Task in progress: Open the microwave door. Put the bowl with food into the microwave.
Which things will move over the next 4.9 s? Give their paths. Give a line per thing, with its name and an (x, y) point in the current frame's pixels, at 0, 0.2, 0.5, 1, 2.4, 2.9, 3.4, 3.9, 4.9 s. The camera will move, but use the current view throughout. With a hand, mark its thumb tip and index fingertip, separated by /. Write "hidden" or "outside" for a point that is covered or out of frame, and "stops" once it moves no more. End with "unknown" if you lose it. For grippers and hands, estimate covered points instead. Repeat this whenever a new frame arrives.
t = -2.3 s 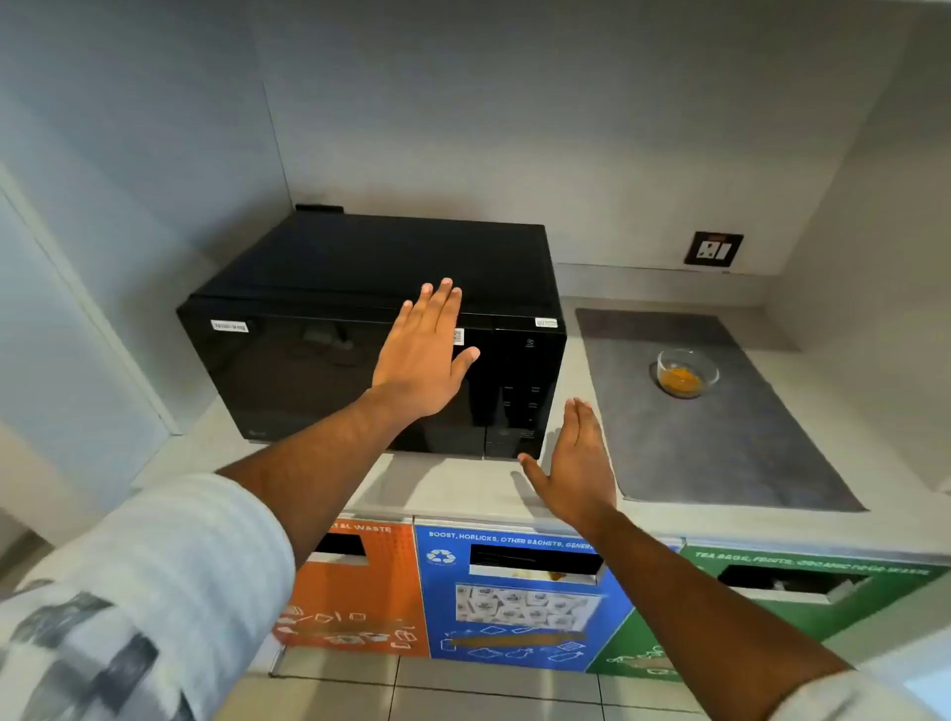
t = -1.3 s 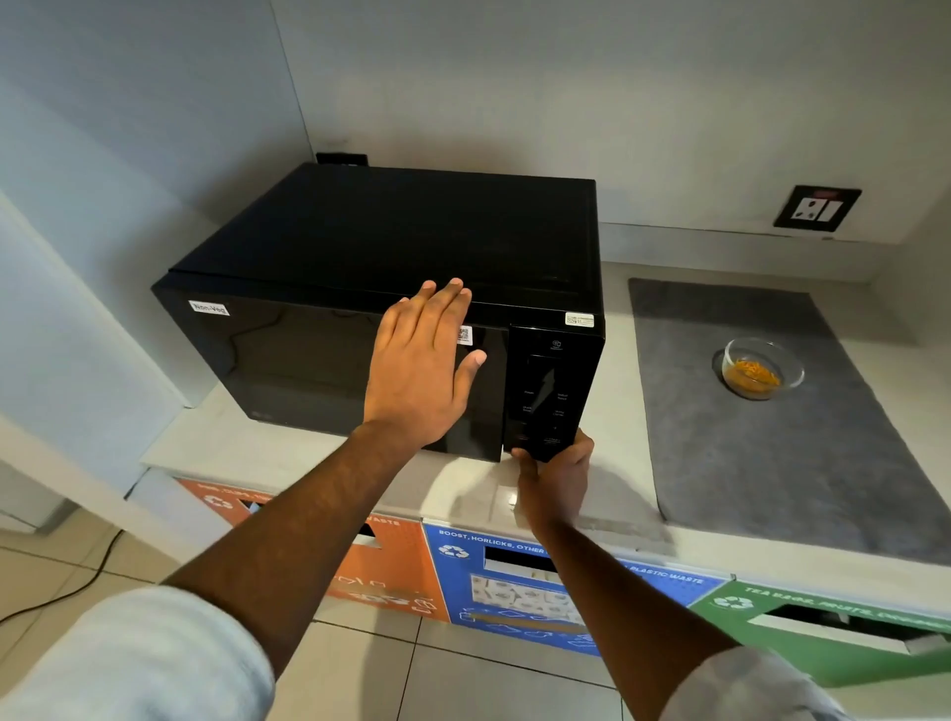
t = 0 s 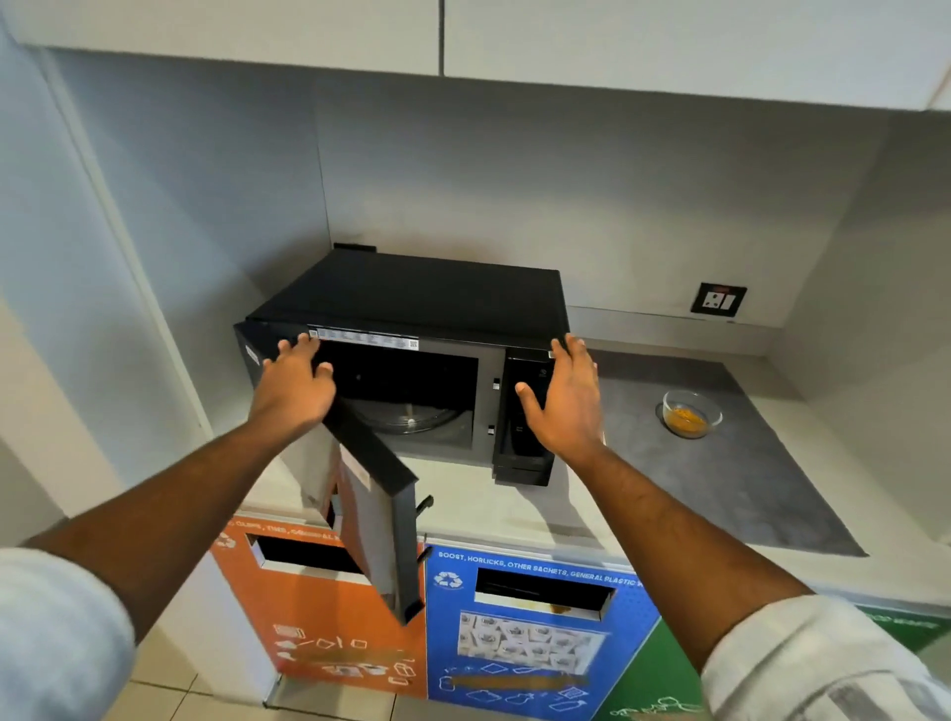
black microwave door: (348, 468) (319, 486) (236, 533) (169, 516) (202, 391) stops
glass bowl with orange food: (689, 415) (689, 415) (689, 415) (689, 415) (689, 415) (689, 415) (689, 415) (684, 416) (701, 439)
left hand: (323, 364)/(315, 339) (286, 376)/(276, 352) (261, 388)/(236, 353) (241, 421)/(209, 349) (636, 456)/(625, 395) (710, 455)/(675, 419) (676, 395)/(659, 387) (668, 394)/(673, 392) (675, 409)/(695, 404)
right hand: (521, 380)/(557, 340) (506, 380)/(539, 338) (502, 389)/(537, 340) (504, 395)/(537, 341) (671, 466)/(703, 426) (751, 455)/(768, 437) (733, 404)/(721, 404) (707, 397)/(690, 395) (727, 416)/(708, 407)

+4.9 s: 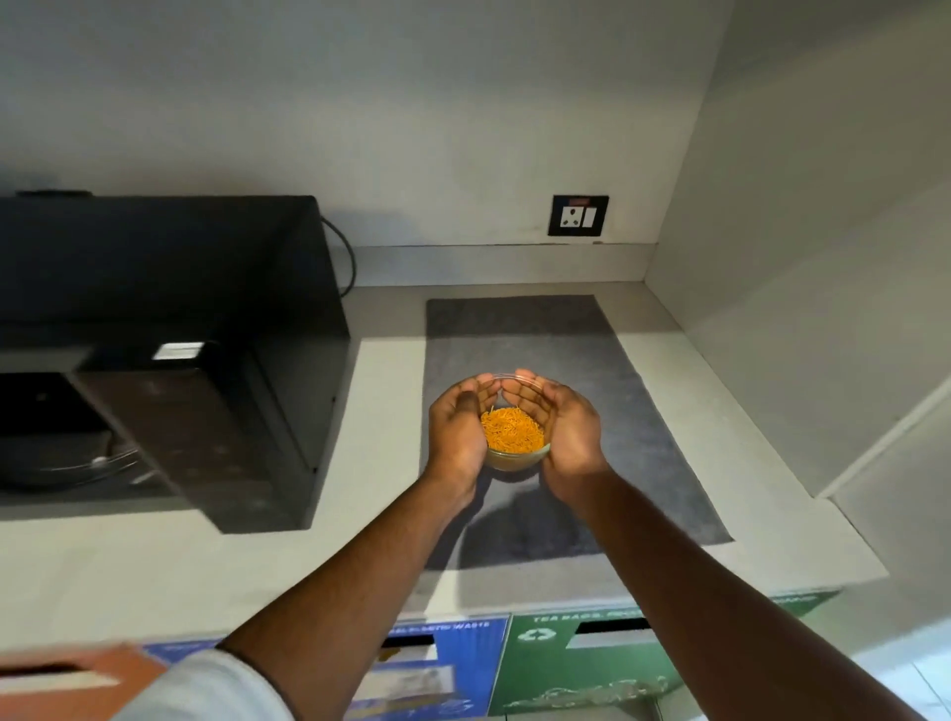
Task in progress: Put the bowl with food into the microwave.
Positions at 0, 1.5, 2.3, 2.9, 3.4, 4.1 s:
glass bowl with orange food: (513, 427) outside (79, 425) (115, 380) (118, 372) (87, 378)
left hand: (471, 390)/(497, 379) outside (5, 409)/(47, 390) (69, 363)/(93, 349) (66, 356)/(82, 344) outside/(9, 407)
right hand: (544, 388)/(518, 379) outside (105, 402)/(76, 388) (128, 352)/(100, 351) (128, 347)/(129, 335) (74, 394)/(77, 390)

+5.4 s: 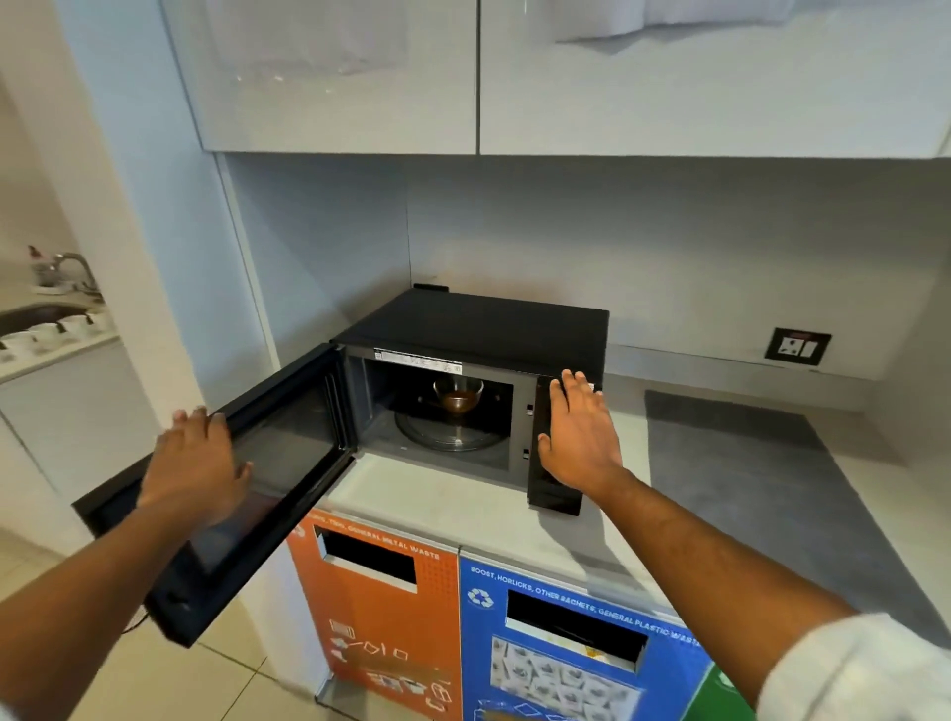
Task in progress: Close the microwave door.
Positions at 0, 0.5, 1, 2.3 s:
black microwave door: (250, 476) (248, 478) (327, 483) (425, 422)
left hand: (246, 467)/(210, 419) (215, 497)/(168, 445) (343, 477)/(308, 426) (496, 398)/(484, 362)
right hand: (541, 433)/(557, 379) (557, 443)/(571, 381) (557, 442)/(573, 382) (520, 389)/(568, 382)

